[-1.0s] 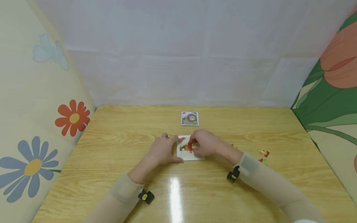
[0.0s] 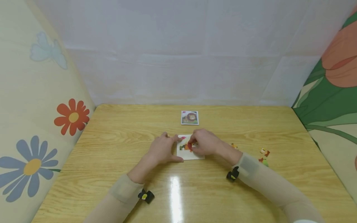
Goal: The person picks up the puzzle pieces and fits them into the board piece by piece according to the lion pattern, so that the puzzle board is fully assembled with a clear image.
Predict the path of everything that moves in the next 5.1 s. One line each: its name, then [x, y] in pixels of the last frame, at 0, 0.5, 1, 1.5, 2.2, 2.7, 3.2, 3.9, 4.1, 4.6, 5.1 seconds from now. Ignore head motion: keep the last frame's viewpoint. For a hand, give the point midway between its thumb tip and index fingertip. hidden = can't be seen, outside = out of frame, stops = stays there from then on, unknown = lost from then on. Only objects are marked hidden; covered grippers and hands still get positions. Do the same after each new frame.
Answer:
right hand: [179, 146] [179, 146] [189, 134] [216, 120] [245, 127] [253, 139] [253, 148] [252, 151] stops

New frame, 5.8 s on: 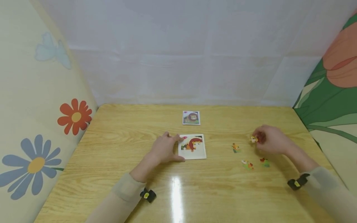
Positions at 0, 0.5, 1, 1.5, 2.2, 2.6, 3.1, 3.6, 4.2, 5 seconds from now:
yellow and red lion face puzzle piece: [255, 139] [233, 138] [212, 136] [198, 143] stops
right hand: [242, 140] [222, 138] [200, 137] [188, 143] [187, 145] [187, 145] [187, 146] [186, 145] [186, 145] [214, 131]

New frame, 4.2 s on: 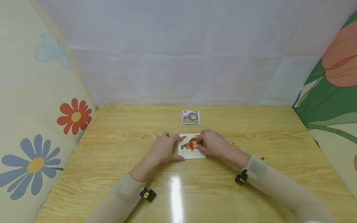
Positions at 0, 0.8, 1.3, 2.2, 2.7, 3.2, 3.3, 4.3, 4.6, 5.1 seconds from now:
orange and dark green puzzle piece: [236, 148] [236, 148] [236, 148] [236, 147] [229, 146] [216, 144] [211, 143] [188, 150] [186, 151] [185, 152]
right hand: [186, 144] [214, 131] [222, 143] [223, 148] [217, 147] [204, 145] [199, 144] [176, 150] [174, 151] [174, 151]

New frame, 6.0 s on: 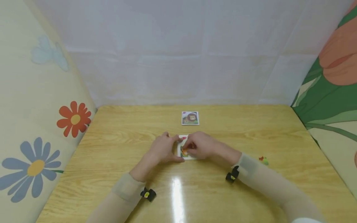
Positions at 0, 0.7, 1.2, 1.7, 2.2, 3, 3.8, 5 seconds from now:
light green, white and orange puzzle piece: [246, 163] [246, 163] [246, 163] [246, 163] [246, 162] [237, 156] hidden [210, 132]
right hand: [174, 149] [210, 131] [230, 140] [236, 151] [234, 164] [226, 157] [199, 135] [197, 135]

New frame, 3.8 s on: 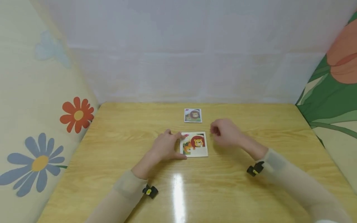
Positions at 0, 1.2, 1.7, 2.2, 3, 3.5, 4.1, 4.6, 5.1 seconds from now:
light green, white and orange puzzle piece: hidden [213, 130] [213, 127] [206, 125] [194, 145] [193, 150] stops
right hand: [202, 133] [200, 132] [200, 128] [194, 127] [183, 144] [182, 148] [183, 148] [180, 150] [205, 132]

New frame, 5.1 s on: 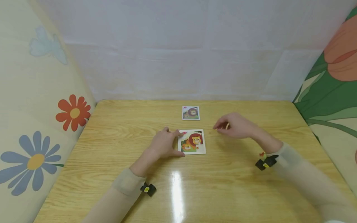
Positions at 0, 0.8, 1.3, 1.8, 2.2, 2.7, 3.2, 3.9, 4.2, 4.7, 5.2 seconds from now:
green puzzle piece with red tip: [263, 155] [263, 155] [263, 155] [264, 157] [265, 158] [260, 153] [248, 145] [218, 132] [208, 133] [200, 144] [200, 147]
right hand: [203, 130] [239, 141] [247, 156] [249, 158] [249, 158] [245, 155] [234, 146] [204, 133] [194, 135] [187, 145] [188, 148]

